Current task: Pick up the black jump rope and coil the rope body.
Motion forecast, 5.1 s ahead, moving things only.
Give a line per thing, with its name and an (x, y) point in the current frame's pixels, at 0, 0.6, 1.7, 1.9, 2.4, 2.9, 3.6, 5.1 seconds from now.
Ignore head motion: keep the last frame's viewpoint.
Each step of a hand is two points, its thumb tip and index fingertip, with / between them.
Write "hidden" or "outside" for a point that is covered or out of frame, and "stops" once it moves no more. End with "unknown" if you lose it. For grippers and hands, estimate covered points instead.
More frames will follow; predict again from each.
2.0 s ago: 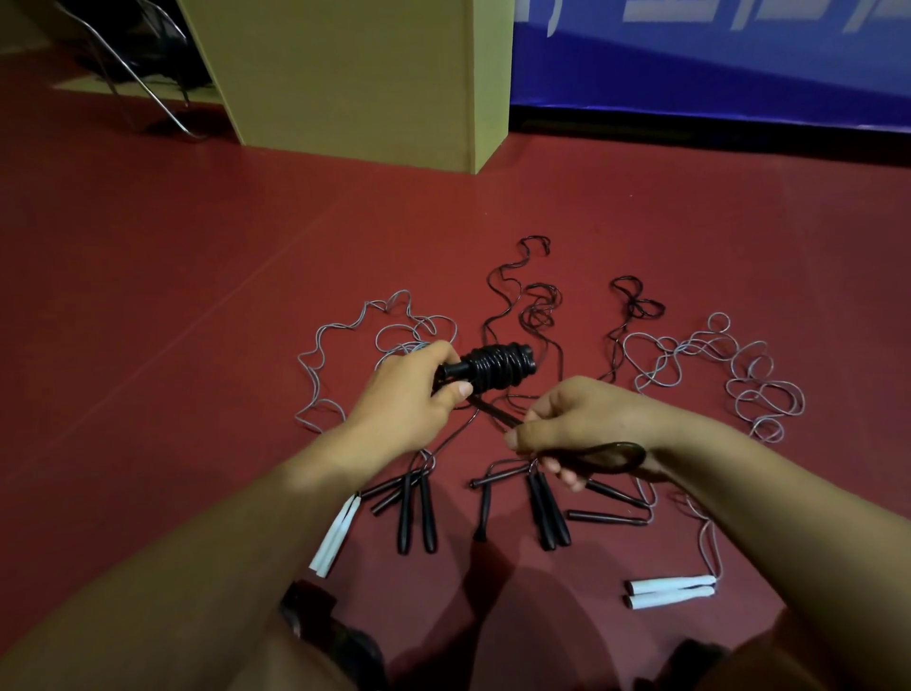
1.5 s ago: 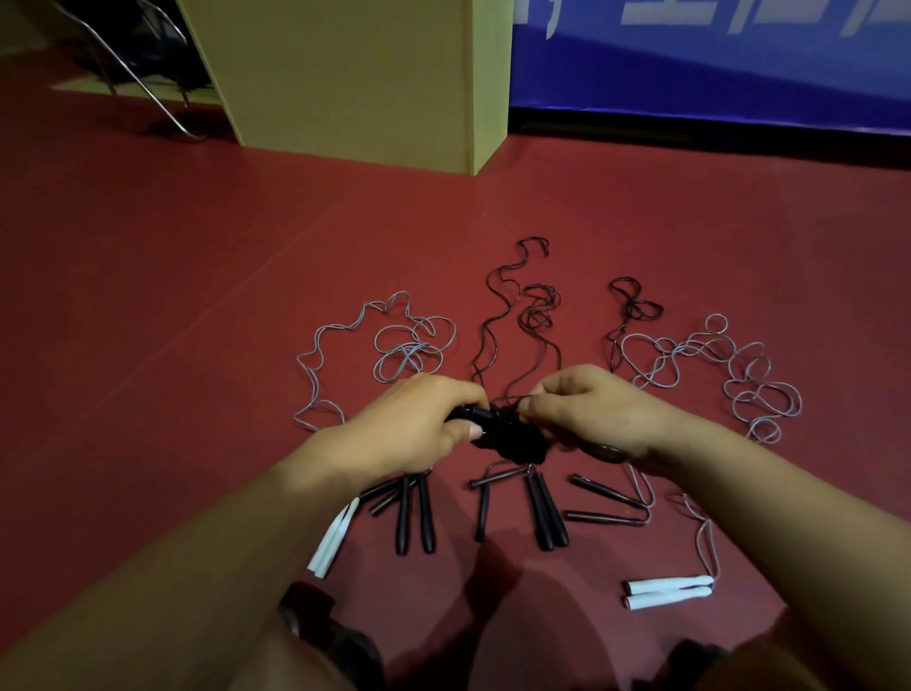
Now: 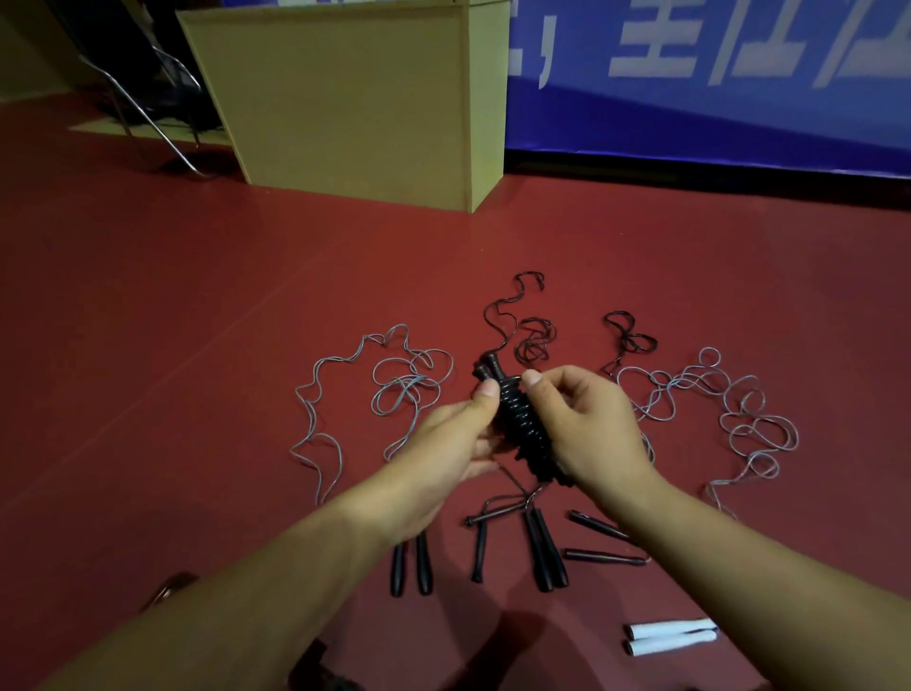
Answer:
black jump rope: (522, 423) (489, 451) (436, 439) (445, 440) (459, 428) (479, 443) (465, 416) (461, 439)
left hand: (497, 384)/(521, 413) (507, 388)/(505, 443) (468, 378)/(456, 405) (482, 380)/(477, 412) (504, 432)/(489, 418) (483, 411)/(499, 408) (508, 430)/(499, 407) (482, 378)/(491, 388)
right hand: (524, 371)/(528, 404) (527, 426)/(543, 463) (533, 398)/(525, 430) (531, 379)/(527, 404) (528, 384)/(542, 402) (530, 370)/(535, 389) (512, 372)/(513, 395) (512, 370)/(509, 367)

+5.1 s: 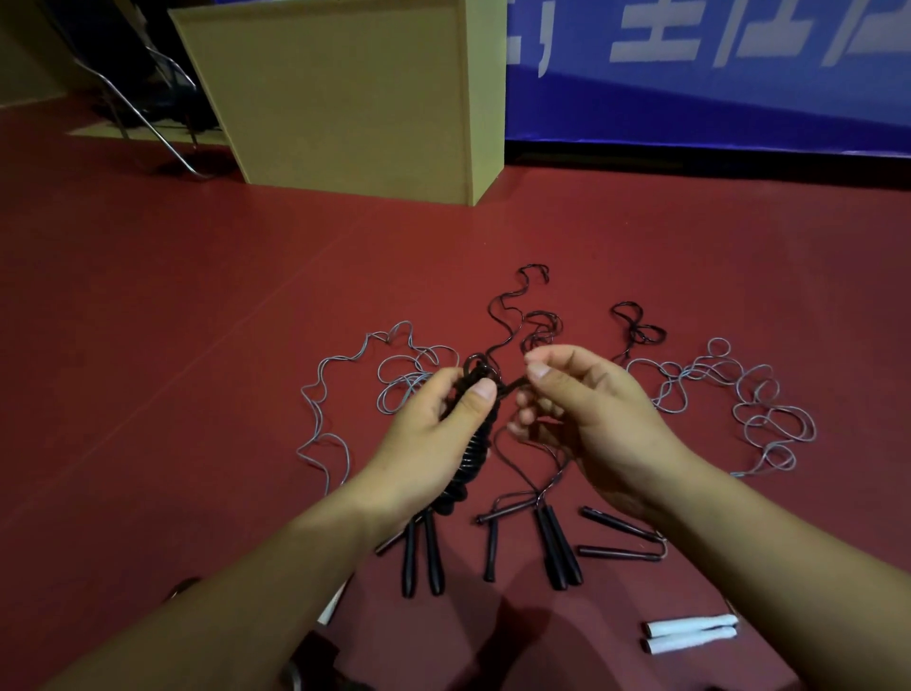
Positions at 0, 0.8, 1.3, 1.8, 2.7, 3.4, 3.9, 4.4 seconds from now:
black jump rope: (473, 442) (485, 401) (490, 402) (486, 396) (497, 404) (495, 425) (383, 429) (215, 646)
left hand: (493, 377)/(502, 388) (476, 399)/(482, 377) (485, 404)/(482, 361) (495, 401)/(494, 379) (498, 392)/(506, 400) (502, 386)/(502, 407) (385, 421)/(377, 440) (212, 590)/(238, 605)
right hand: (525, 368)/(522, 366) (511, 401)/(513, 384) (515, 388)/(500, 381) (503, 397)/(510, 400) (502, 390)/(514, 394) (514, 372)/(510, 397) (420, 390)/(414, 398) (232, 564)/(216, 567)

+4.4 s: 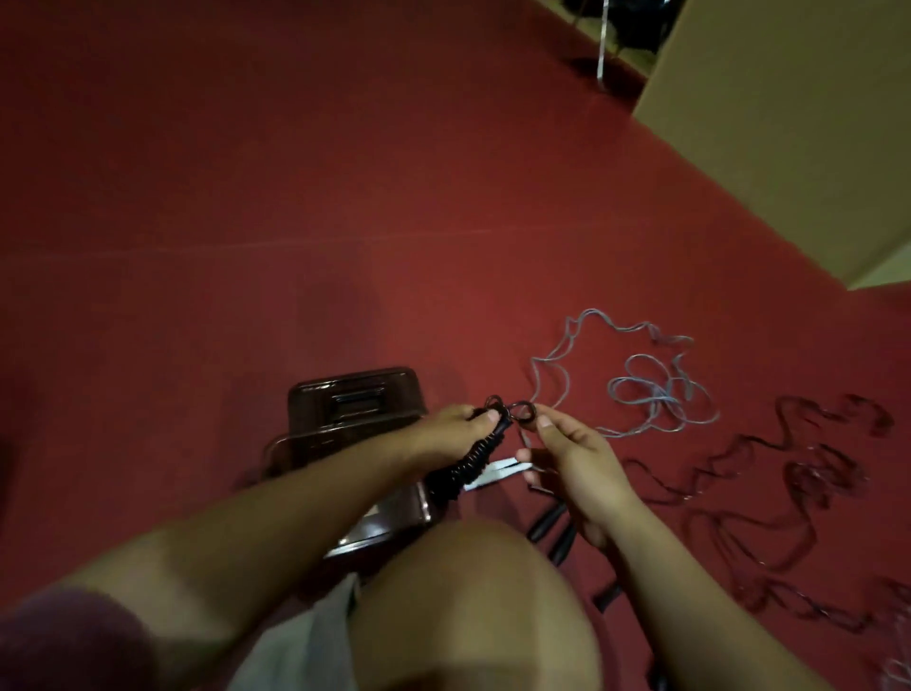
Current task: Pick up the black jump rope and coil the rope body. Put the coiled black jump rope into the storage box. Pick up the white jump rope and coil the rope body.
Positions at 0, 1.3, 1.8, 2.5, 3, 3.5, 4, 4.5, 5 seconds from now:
left hand: (496, 414)/(496, 440) (623, 471)/(599, 444) outside outside outside outside outside outside outside
right hand: (536, 417)/(520, 406) (655, 500)/(654, 518) outside outside outside outside outside outside outside

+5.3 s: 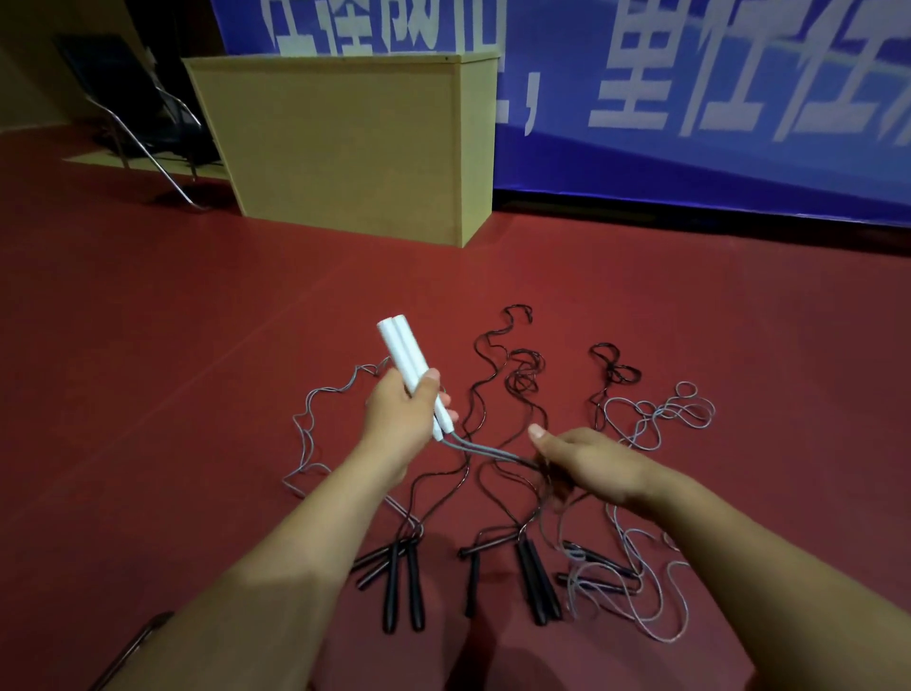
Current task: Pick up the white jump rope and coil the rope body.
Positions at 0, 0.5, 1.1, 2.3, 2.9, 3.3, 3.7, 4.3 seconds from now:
white-handled jump rope with gray cord: (417, 378) (492, 491) (489, 455) (500, 484) (495, 439) (462, 408) (435, 400) (446, 415)
left hand: (431, 372)/(433, 381) (513, 502)/(501, 507) (489, 469)/(496, 471) (495, 499)/(483, 512) (498, 455)/(503, 453) (466, 422)/(469, 427) (434, 409)/(440, 415) (443, 428)/(446, 428)
right hand: (526, 421)/(550, 492) (533, 411)/(533, 455) (535, 420)/(523, 438) (574, 414)/(584, 418) (535, 441)/(548, 465) (503, 472)/(484, 441) (515, 458)/(515, 467) (501, 474)/(526, 494)

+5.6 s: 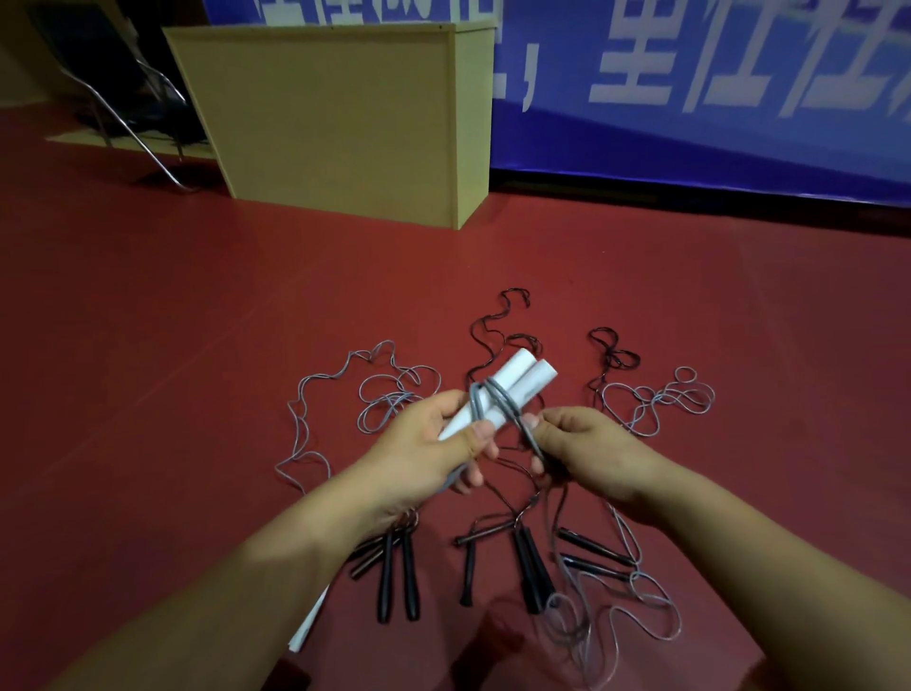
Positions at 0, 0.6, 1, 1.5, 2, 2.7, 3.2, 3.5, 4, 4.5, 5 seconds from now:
white-handled jump rope with gray cord: (492, 400) (419, 374) (453, 414) (522, 481) (536, 496) (464, 372) (446, 395) (462, 421) (522, 468) (534, 448) (489, 382)
left hand: (491, 424)/(497, 417) (419, 385)/(423, 391) (447, 432)/(440, 432) (508, 500)/(501, 487) (515, 515)/(514, 509) (460, 392)/(470, 394) (441, 409)/(445, 415) (456, 435)/(451, 453) (503, 488)/(492, 488) (519, 476)/(516, 482) (481, 422)/(481, 423)
right hand: (519, 419)/(527, 448) (524, 440)/(526, 454) (509, 463)/(520, 466) (533, 419)/(548, 423) (532, 419)/(545, 413) (532, 406)/(541, 429) (518, 425)/(543, 451) (513, 438)/(530, 457) (532, 418)/(542, 425) (537, 422)/(549, 430) (547, 390)/(561, 424)

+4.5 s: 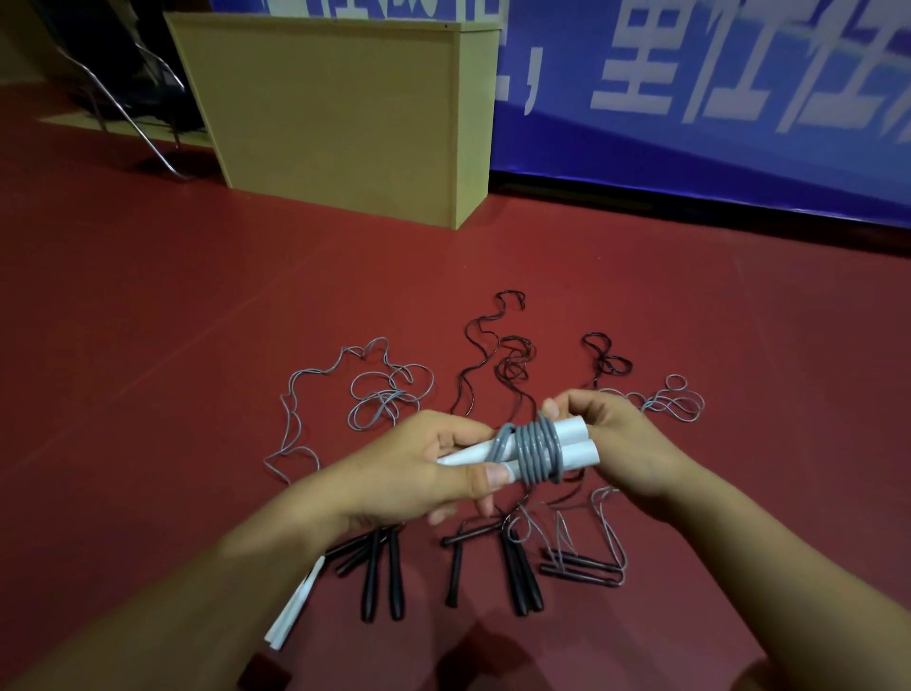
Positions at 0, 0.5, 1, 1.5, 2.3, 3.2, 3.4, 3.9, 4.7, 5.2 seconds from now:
white-handled jump rope with gray cord: (527, 450) (484, 382) (439, 375) (488, 463) (543, 471) (434, 370) (438, 384) (475, 407) (559, 508) (546, 406)
left hand: (512, 477)/(508, 483) (474, 422)/(475, 423) (428, 405)/(438, 403) (460, 483)/(466, 475) (505, 495)/(513, 497) (418, 395)/(413, 403) (418, 404)/(416, 412) (452, 431)/(445, 421) (512, 516)/(536, 518) (510, 443)/(527, 433)
right hand: (530, 424)/(542, 432) (541, 392)/(554, 426) (524, 421)/(543, 447) (526, 423)/(527, 442) (520, 436)/(527, 429) (475, 441)/(482, 468) (485, 434)/(495, 466) (496, 439)/(513, 461) (534, 450)/(539, 442) (531, 441)/(546, 450)

